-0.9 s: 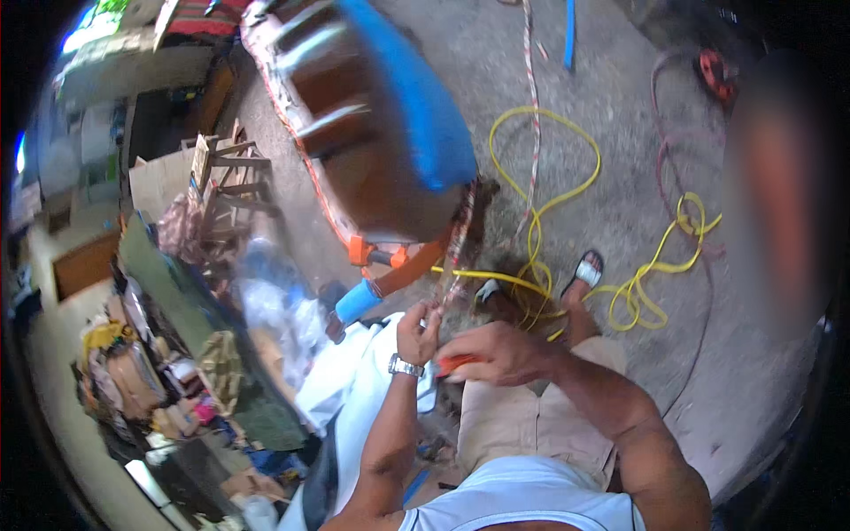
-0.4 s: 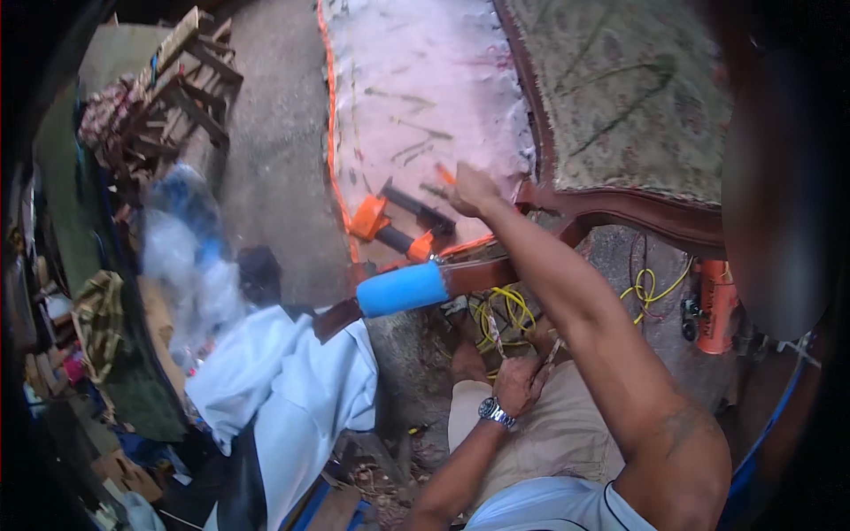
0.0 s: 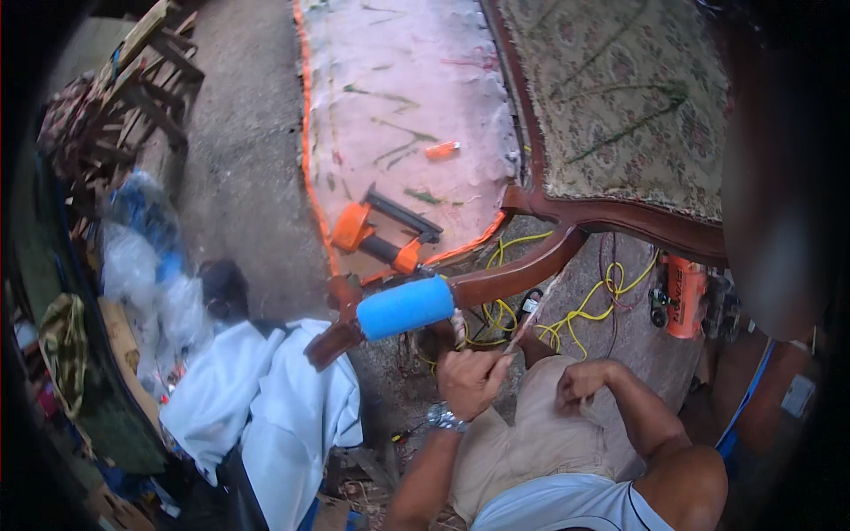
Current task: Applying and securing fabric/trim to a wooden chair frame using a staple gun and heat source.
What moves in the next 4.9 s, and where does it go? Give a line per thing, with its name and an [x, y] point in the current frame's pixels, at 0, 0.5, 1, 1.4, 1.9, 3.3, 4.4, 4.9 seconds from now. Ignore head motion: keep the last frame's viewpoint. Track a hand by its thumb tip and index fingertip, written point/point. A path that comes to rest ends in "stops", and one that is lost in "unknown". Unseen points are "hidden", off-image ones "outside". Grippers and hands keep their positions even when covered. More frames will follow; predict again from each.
orange and black pneumatic staple gun: [379, 235] [372, 233] [425, 264] [473, 307] [579, 250] [544, 190] [574, 230] [562, 234]
floral fabric trim strip: [521, 332] [540, 312] [555, 300] [594, 269] [634, 253] [642, 220] stops
left hand: [508, 367]/[504, 356] [508, 361]/[505, 358] [543, 347]/[537, 322] [602, 315]/[578, 296] [643, 280]/[634, 271] [676, 214]/[687, 218] [675, 215]/[690, 226] [679, 210]/[693, 225]
right hand: [555, 400]/[558, 400] [424, 299]/[419, 282] [496, 353]/[480, 350] [506, 339]/[499, 317] [600, 279]/[601, 267] [559, 211]/[558, 206] [613, 259]/[597, 252] [613, 254]/[597, 262]

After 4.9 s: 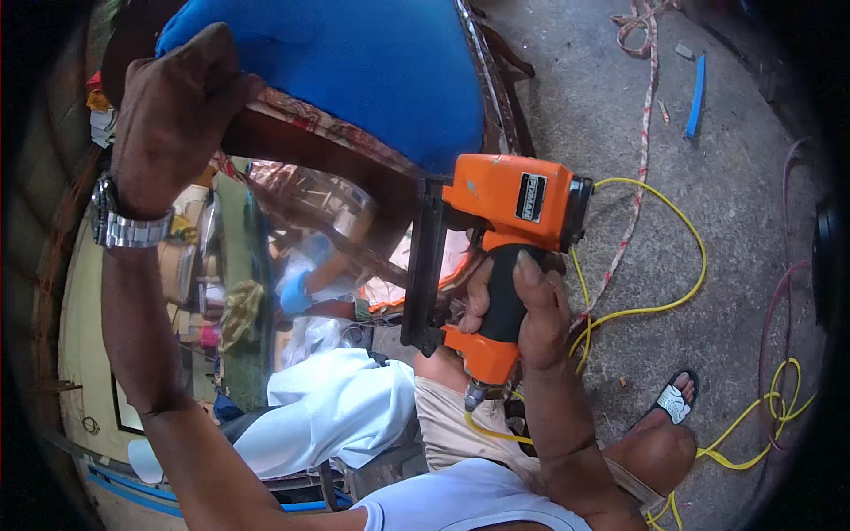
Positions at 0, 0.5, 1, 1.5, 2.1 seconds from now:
orange and black pneumatic staple gun: [498, 246] [559, 256] [535, 279] [425, 222] [396, 209]
floral fabric trim strip: [319, 123] [316, 105] [321, 116] [293, 110] [285, 102]
left hand: [254, 78]/[217, 85] [250, 82]/[222, 79] [248, 99]/[224, 95] [242, 98]/[220, 90] [241, 94]/[220, 88]
right hand: [530, 254]/[482, 276] [565, 304]/[535, 276] [571, 334]/[482, 341] [402, 253]/[380, 296] [383, 225]/[357, 287]

